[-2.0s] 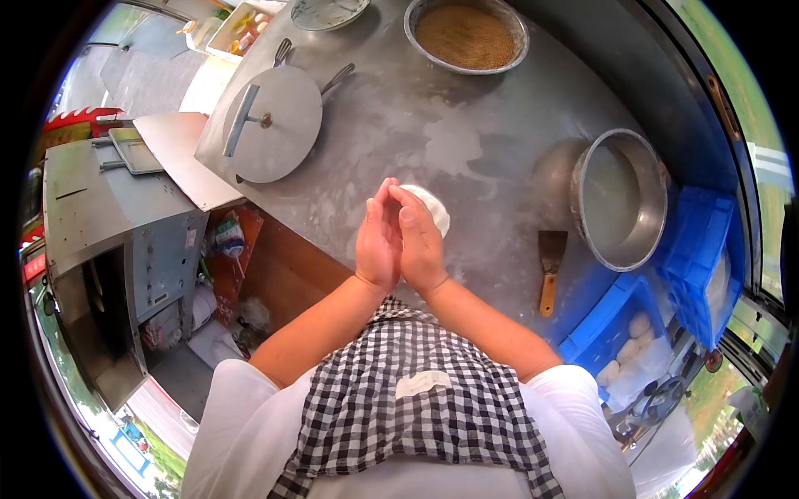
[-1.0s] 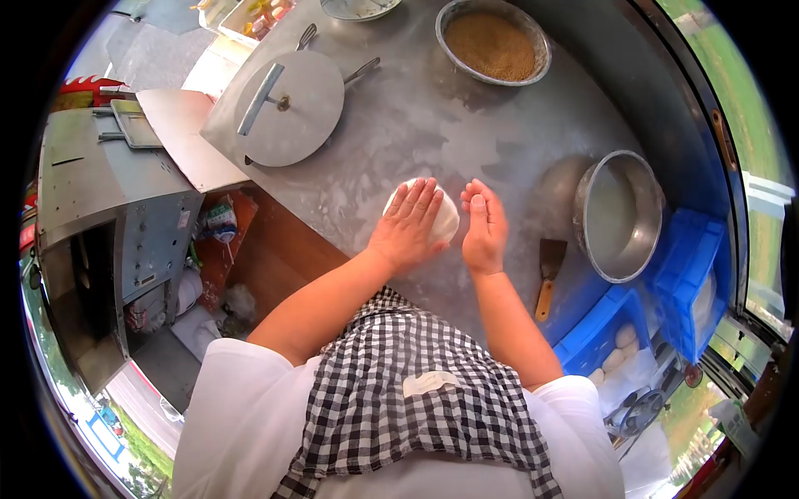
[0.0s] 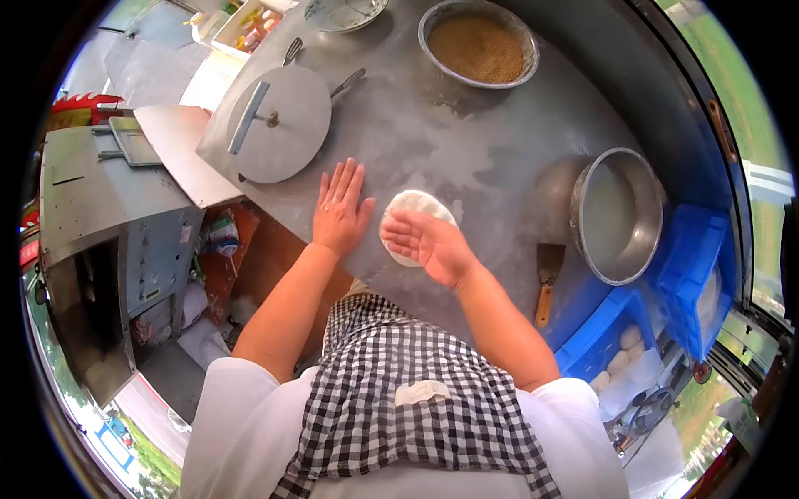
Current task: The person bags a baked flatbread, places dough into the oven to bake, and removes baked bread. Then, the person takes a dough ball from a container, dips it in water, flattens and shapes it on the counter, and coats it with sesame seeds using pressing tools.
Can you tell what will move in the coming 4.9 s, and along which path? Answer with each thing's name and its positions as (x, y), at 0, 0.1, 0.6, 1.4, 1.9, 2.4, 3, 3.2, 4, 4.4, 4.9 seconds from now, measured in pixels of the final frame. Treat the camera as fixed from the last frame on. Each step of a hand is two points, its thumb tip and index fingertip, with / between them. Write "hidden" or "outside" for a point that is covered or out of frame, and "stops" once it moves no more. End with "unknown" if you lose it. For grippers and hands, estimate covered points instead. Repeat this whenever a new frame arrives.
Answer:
left hand: (369, 200)/(358, 166) (370, 198)/(360, 166) (367, 200)/(359, 165) (368, 197)/(360, 164) (367, 196)/(358, 165) (406, 212)/(408, 180) (441, 239)/(450, 201) unknown
right hand: (416, 213)/(398, 216) (413, 214)/(401, 220) (515, 31)/(499, 32) (397, 224)/(387, 232) (422, 203)/(399, 208) (442, 227)/(423, 226) (495, 252)/(477, 248) (496, 253)/(478, 250) (454, 227)/(436, 224) (444, 247)/(430, 238) (462, 227)/(450, 219)

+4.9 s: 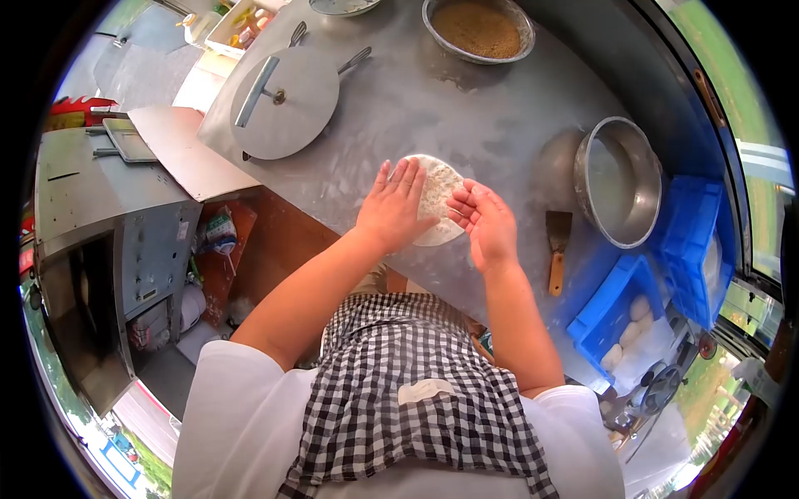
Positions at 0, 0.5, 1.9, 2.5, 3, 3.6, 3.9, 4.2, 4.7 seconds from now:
left hand: (433, 212)/(420, 164) (452, 207)/(456, 161) (411, 254)/(418, 218) (258, 105)/(235, 87) (261, 95)/(251, 95) (257, 78)/(241, 67) (409, 78)/(402, 64) (465, 82)/(465, 70) (402, 105)/(436, 92)
right hand: (478, 187)/(464, 183) (487, 187)/(470, 184) (446, 183)/(429, 182) (495, 181)/(487, 180) (538, 121)/(534, 119) (560, 103)/(555, 103) (550, 92)/(542, 88) (490, 85)/(478, 78) (495, 119)/(473, 99)

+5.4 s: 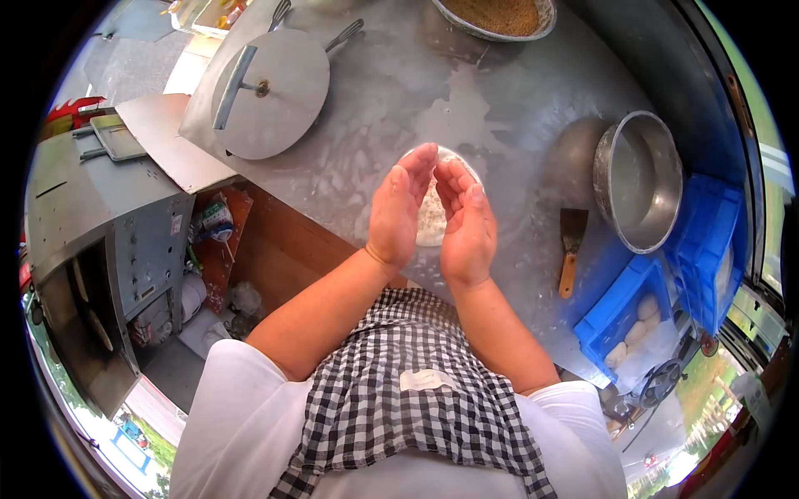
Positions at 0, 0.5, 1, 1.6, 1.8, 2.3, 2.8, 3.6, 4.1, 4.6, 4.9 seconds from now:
left hand: (395, 166)/(427, 147) (389, 160)/(420, 151) (367, 157)/(400, 148) (424, 59)/(435, 49) (421, 41)/(430, 34) (346, 98)/(360, 85) (364, 104)/(371, 90) (409, 162)/(416, 137) (410, 164)/(411, 135) (450, 247)/(462, 199) (372, 169)/(363, 123)
right hand: (477, 187)/(449, 164) (476, 187)/(453, 165) (511, 152)/(499, 137) (532, 79)/(517, 69) (506, 46)/(487, 40) (450, 81)/(428, 87) (464, 85)/(438, 91) (558, 212)/(565, 198) (508, 184)/(506, 172) (497, 181)/(490, 169) (465, 191)/(453, 185)

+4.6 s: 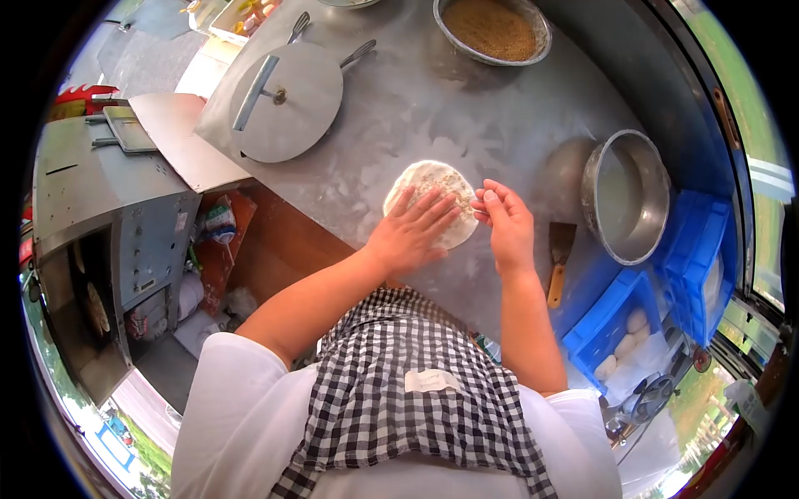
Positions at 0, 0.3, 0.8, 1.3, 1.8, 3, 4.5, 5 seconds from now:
round metal press with handle: (287, 101) (287, 101) (283, 100) (338, 155) (434, 208) (433, 205) (434, 211) (435, 203)
left hand: (445, 253)/(457, 209) (377, 177)/(372, 135) (262, 96)/(252, 93) (325, 166)/(318, 151) (438, 227)/(436, 212) (437, 195)/(436, 153) (433, 217)/(434, 165) (432, 218)/(431, 164)
right hand: (489, 193)/(484, 182) (460, 202)/(449, 196) (486, 207)/(475, 201) (498, 216)/(490, 206) (516, 235)/(520, 225) (451, 197)/(471, 163) (452, 206)/(473, 172) (453, 203)/(473, 170)

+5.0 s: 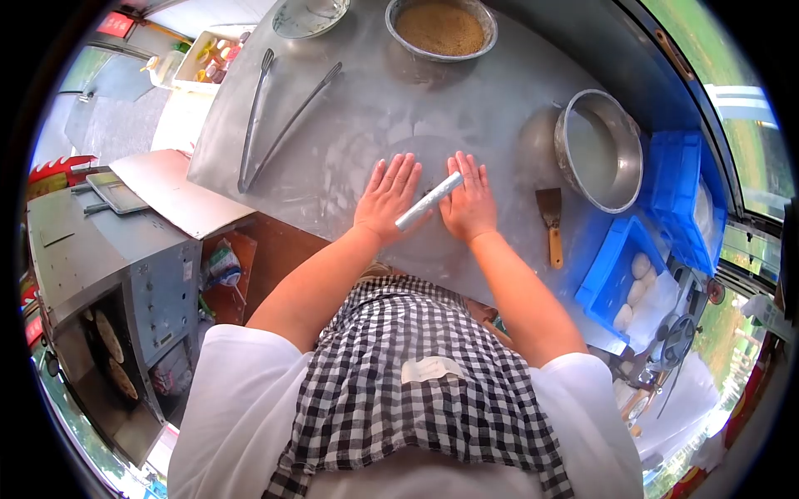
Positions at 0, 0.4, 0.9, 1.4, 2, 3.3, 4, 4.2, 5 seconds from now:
round metal press with handle: (427, 198) (427, 198) (425, 198) (424, 197) (427, 199) (424, 196) (424, 185) (369, 125) (268, 130)
right hand: (443, 194)/(454, 159) (439, 192)/(449, 161) (440, 194)/(449, 163) (440, 196)/(448, 163) (441, 195)/(452, 158) (439, 189)/(450, 155) (495, 190)/(508, 170) (512, 184)/(516, 166) (460, 192)/(472, 189)

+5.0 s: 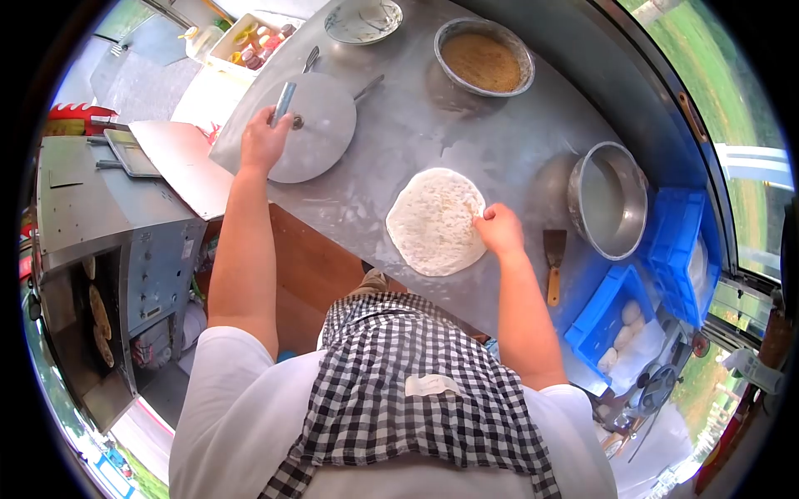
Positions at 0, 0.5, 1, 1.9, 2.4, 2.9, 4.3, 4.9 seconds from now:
flattened dough piece: (437, 222) (429, 222) (398, 226) (216, 390) (166, 389) (133, 414) (123, 413) (100, 389)
baked flatbread: (104, 347) (104, 347) (104, 347) (104, 347) (104, 347) (104, 347) (104, 347) (87, 289)
left hand: (289, 115)/(277, 108) (329, 174)/(315, 150) (409, 233)/(413, 224) (220, 350)/(218, 334) (162, 373)/(154, 365) (126, 398)/(121, 394) (124, 400)/(121, 396) (99, 377)/(96, 373)
right hand: (475, 221)/(486, 220) (476, 215)/(476, 214) (408, 262)/(418, 258) (261, 424)/(248, 409) (192, 411)/(182, 402) (101, 331)/(94, 322) (61, 363)/(60, 358) (90, 302)/(87, 289)

